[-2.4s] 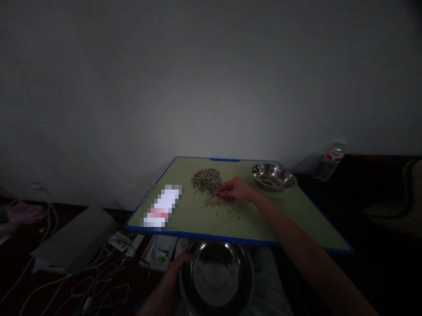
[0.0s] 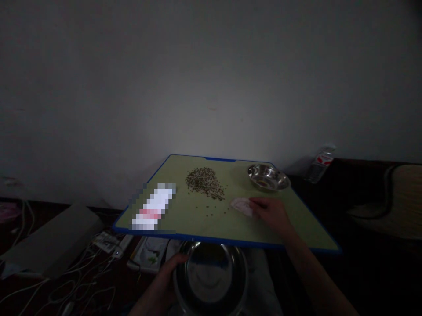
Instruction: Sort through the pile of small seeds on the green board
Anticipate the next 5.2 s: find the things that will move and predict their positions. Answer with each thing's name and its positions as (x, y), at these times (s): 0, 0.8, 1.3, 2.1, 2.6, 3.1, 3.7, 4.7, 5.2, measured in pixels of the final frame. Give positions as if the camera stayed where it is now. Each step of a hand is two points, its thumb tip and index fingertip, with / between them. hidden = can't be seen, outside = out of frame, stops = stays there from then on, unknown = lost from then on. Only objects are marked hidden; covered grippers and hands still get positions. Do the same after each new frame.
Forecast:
translucent pink protractor: (243, 206) (225, 219) (218, 198) (215, 222) (210, 222) (205, 209) (223, 205) (228, 185) (224, 188)
large stainless steel bowl: (210, 276) (209, 275) (202, 273) (201, 272) (200, 272) (194, 271) (200, 272) (208, 276) (207, 277)
left hand: (191, 256)/(197, 260) (189, 255)/(195, 259) (183, 252)/(187, 256) (182, 250)/(186, 254) (182, 250)/(187, 254) (174, 244)/(181, 243) (178, 248)/(185, 249) (189, 252)/(194, 258) (188, 253)/(194, 258)
right hand: (252, 203)/(248, 201) (235, 216)/(229, 212) (223, 194)/(220, 194) (221, 216)/(216, 217) (218, 217)/(213, 214) (211, 203)/(207, 203) (230, 202)/(227, 201) (234, 183)/(233, 183) (228, 187)/(228, 185)

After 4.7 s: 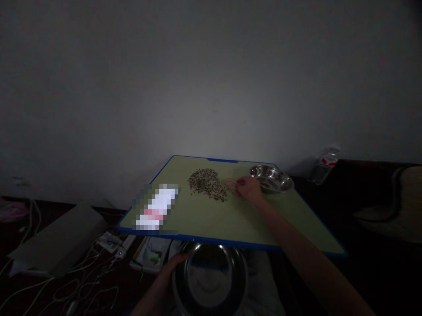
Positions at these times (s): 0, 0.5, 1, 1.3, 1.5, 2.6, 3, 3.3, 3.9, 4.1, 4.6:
translucent pink protractor: (230, 186) (227, 189) (227, 190) (224, 189) (221, 192) (218, 197) stops
right hand: (236, 184)/(236, 184) (230, 188)/(231, 186) (231, 187)/(230, 185) (229, 186)/(227, 184) (227, 189)/(224, 187) (222, 192)/(220, 192) stops

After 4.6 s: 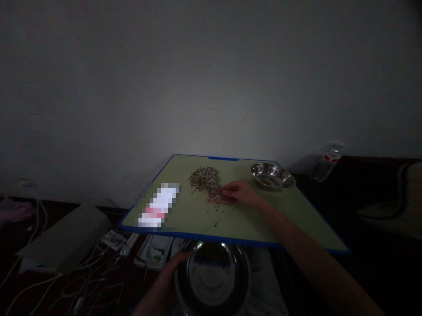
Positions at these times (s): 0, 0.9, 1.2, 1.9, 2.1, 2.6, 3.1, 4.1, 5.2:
translucent pink protractor: (218, 197) (217, 200) (217, 200) (218, 202) (221, 201) (229, 198) (228, 198) (224, 197) (218, 199)
right hand: (222, 193)/(220, 192) (221, 196)/(219, 195) (221, 196)/(219, 195) (221, 198)/(220, 196) (224, 197)/(222, 196) (232, 194)/(231, 193) (230, 194)/(229, 193) (226, 193)/(226, 193) (222, 195)/(221, 195)

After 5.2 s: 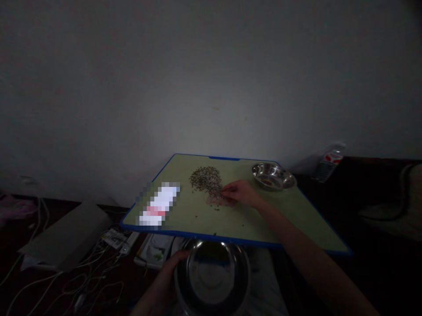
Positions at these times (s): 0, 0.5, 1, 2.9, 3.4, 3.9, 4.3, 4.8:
translucent pink protractor: (219, 198) (219, 204) (220, 202) (224, 223) (218, 226) (230, 205) (224, 208) (218, 226)
left hand: (193, 252)/(199, 258) (194, 255)/(199, 262) (193, 255)/(200, 261) (192, 251)/(197, 256) (191, 252)/(195, 256) (188, 248)/(191, 253) stops
right hand: (223, 195)/(221, 194) (222, 200)/(221, 199) (225, 201)/(226, 198) (234, 219)/(229, 217) (224, 220)/(219, 217) (238, 203)/(235, 201) (230, 203)/(226, 201) (226, 220)/(220, 218)

